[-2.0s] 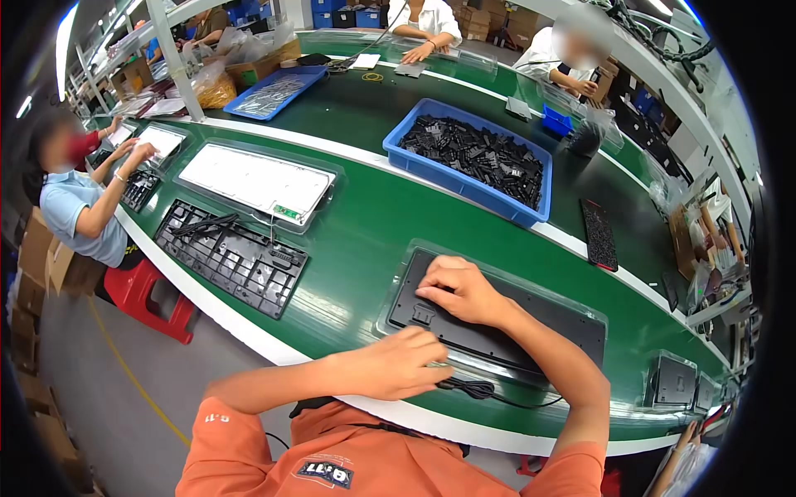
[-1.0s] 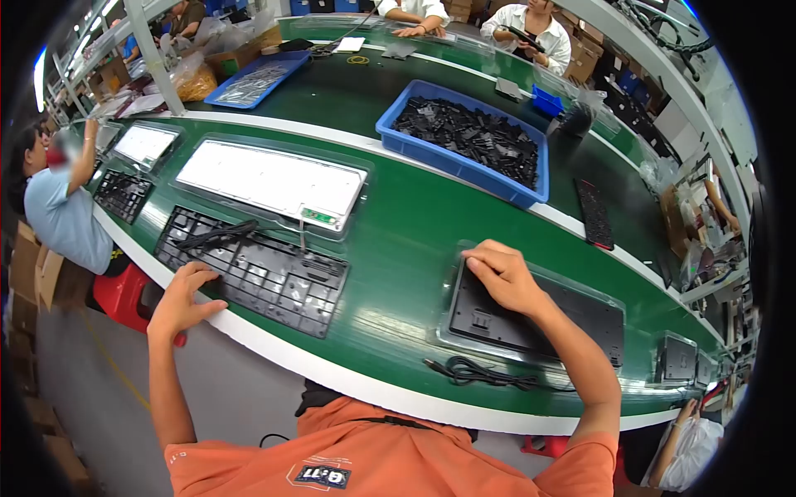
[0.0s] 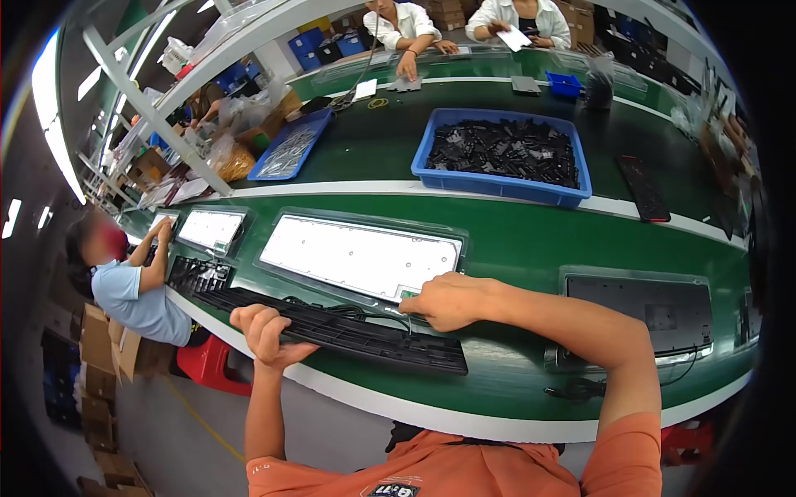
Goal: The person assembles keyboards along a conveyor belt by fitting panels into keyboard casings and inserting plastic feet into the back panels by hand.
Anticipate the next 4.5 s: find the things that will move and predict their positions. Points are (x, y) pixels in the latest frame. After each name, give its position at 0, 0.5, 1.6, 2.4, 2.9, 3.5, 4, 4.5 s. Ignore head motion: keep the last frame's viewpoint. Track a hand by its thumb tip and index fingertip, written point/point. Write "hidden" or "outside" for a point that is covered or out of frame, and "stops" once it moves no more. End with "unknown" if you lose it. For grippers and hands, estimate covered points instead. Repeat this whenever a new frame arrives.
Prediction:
black keyboard back panel: (336, 331) (393, 259) (535, 301) stops
left hand: (327, 333)/(288, 324) (370, 227)/(347, 211) (488, 185)/(474, 180) (472, 190)/(463, 204) (495, 242)/(484, 249) (419, 268)/(424, 256) (381, 297)/(382, 293) (405, 302)/(407, 298)
right hand: (433, 315)/(426, 312) (477, 306)/(486, 298) (526, 170)/(532, 176) (529, 165)/(532, 170) (515, 274)/(504, 260) (567, 331)/(565, 320) (595, 349)/(593, 336) (605, 327)/(617, 326)

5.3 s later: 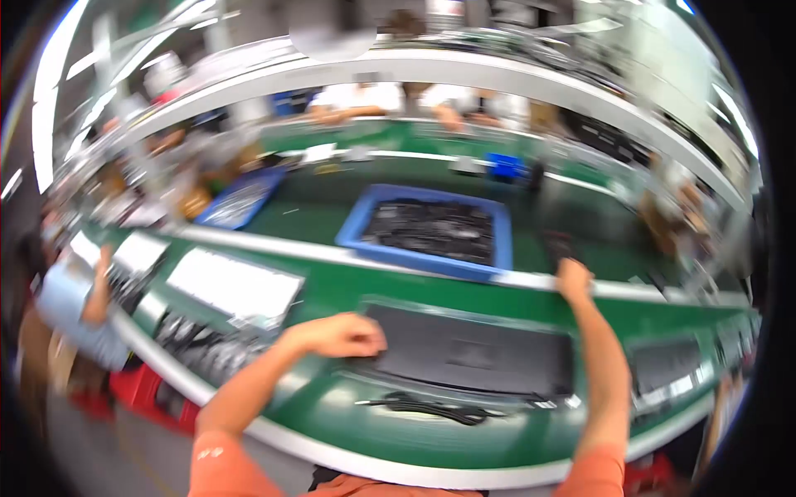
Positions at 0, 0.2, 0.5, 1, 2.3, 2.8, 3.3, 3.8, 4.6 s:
black keyboard back panel: (211, 345) (211, 345) (211, 345) (211, 345) (211, 345) (236, 362) (240, 362) (231, 348) (278, 288)
left hand: (370, 353)/(378, 351) (372, 352)/(380, 350) (381, 367)/(387, 361) (386, 390)/(397, 364) (238, 388)/(246, 376) (180, 368)/(183, 356) (178, 361)/(176, 348) (170, 324)/(158, 317) (224, 258)/(222, 242)
right hand: (565, 271)/(565, 275) (570, 268)/(570, 268) (572, 262)/(574, 264) (513, 279)/(510, 276) (360, 315)/(358, 315) (389, 336)/(385, 332) (358, 321)/(354, 313) (325, 312)/(324, 307) (324, 244)/(323, 245)

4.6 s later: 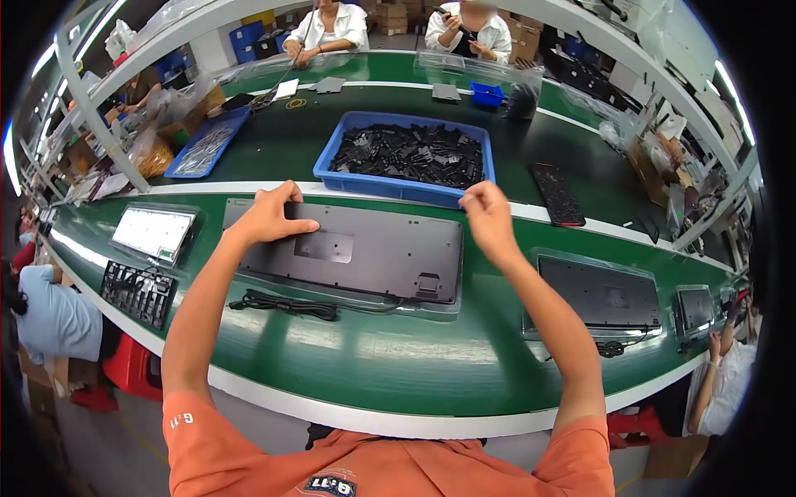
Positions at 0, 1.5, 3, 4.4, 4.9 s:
black keyboard back panel: (342, 251) (520, 287) stops
left hand: (311, 227)/(296, 206) (352, 248)/(347, 217) (352, 208)/(355, 183) (455, 266)/(462, 258) (378, 302)/(382, 294)
right hand: (469, 199)/(467, 200) (256, 244)/(249, 248) (458, 203)/(459, 186) (590, 261)/(595, 259) (608, 319)/(605, 311)

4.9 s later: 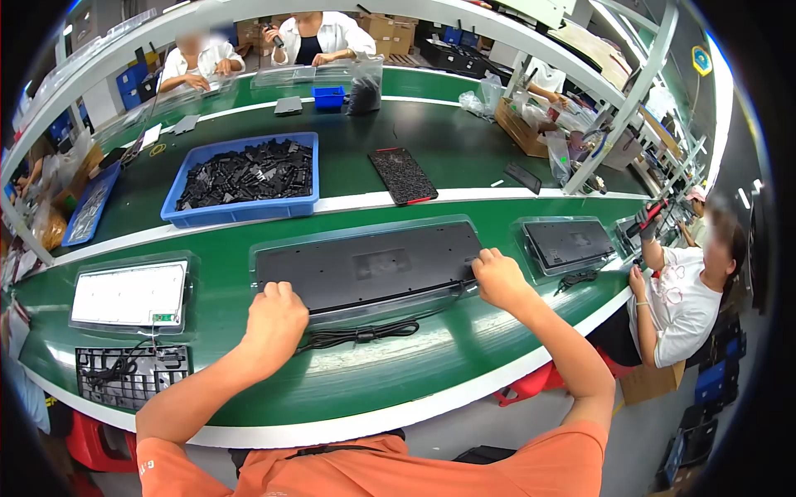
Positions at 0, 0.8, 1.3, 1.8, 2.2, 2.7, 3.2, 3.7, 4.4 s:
black keyboard back panel: (132, 376) (132, 376) (140, 374) (113, 366) (92, 333) (144, 291) (220, 312) stops
left hand: (282, 314)/(283, 307) (302, 308)/(293, 310) (147, 413)/(139, 405) (127, 386)/(112, 378) (127, 336)/(99, 335) (178, 263)/(166, 256) (208, 218)/(194, 221) (220, 207)/(214, 214) (191, 197)/(188, 212)
right hand: (486, 275)/(482, 270) (501, 273)/(506, 264) (270, 309)/(270, 302) (220, 332)/(215, 329) (231, 322)/(226, 322) (274, 291)/(288, 289) (271, 199)/(283, 201) (275, 187)/(275, 185) (358, 316)/(355, 313)

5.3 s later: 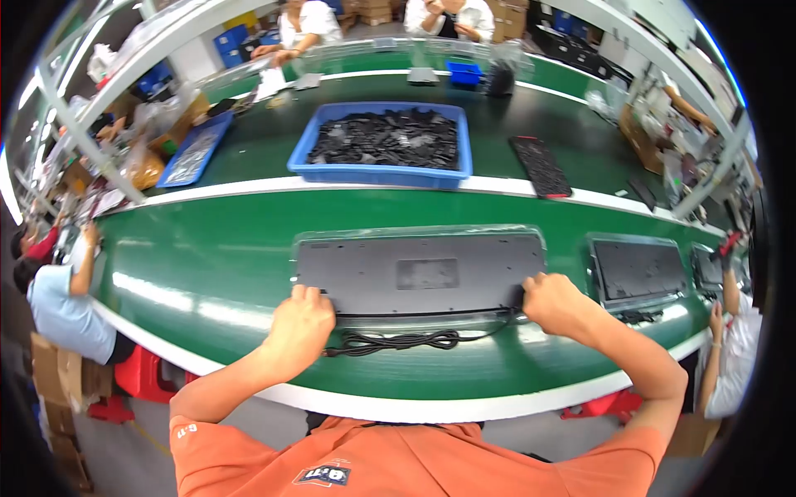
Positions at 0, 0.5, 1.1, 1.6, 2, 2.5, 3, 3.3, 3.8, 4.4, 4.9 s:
left hand: (317, 319)/(318, 314) (326, 315)/(340, 306) (357, 319)/(364, 305) (399, 311)/(395, 308) (413, 297)/(411, 295) (376, 275)/(376, 272) (372, 280)/(373, 278) (376, 286)/(378, 283) (383, 297)/(388, 293) (390, 305)/(398, 301) (400, 313)/(407, 310)
right hand: (546, 305)/(543, 302) (553, 282)/(563, 268) (538, 178)/(541, 178) (547, 174)/(547, 173) (545, 181)/(545, 184) (547, 173)/(548, 176) (463, 260)/(462, 262) (473, 272)/(469, 271) (482, 281)/(477, 279) (509, 282)/(498, 276) (584, 258)/(587, 247)

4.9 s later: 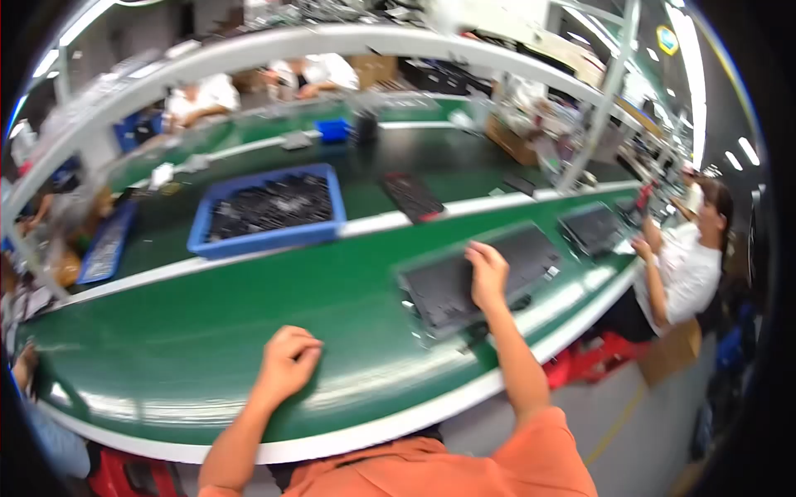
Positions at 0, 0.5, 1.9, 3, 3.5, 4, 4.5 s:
dark smartphone: hidden (235, 21) outside (253, 12) hidden hidden hidden
left hand: (315, 351)/(320, 346) (231, 218)/(225, 208) (239, 26)/outside (242, 31)/(211, 1) (248, 12)/(225, 3) (229, 496)/(242, 475) outside/(290, 492)
right hand: (470, 255)/(470, 244) (440, 246)/(440, 233) (378, 331)/(370, 323) (380, 344)/(368, 337) (379, 344)/(378, 344) (368, 345)/(362, 341) (325, 345)/(319, 342)

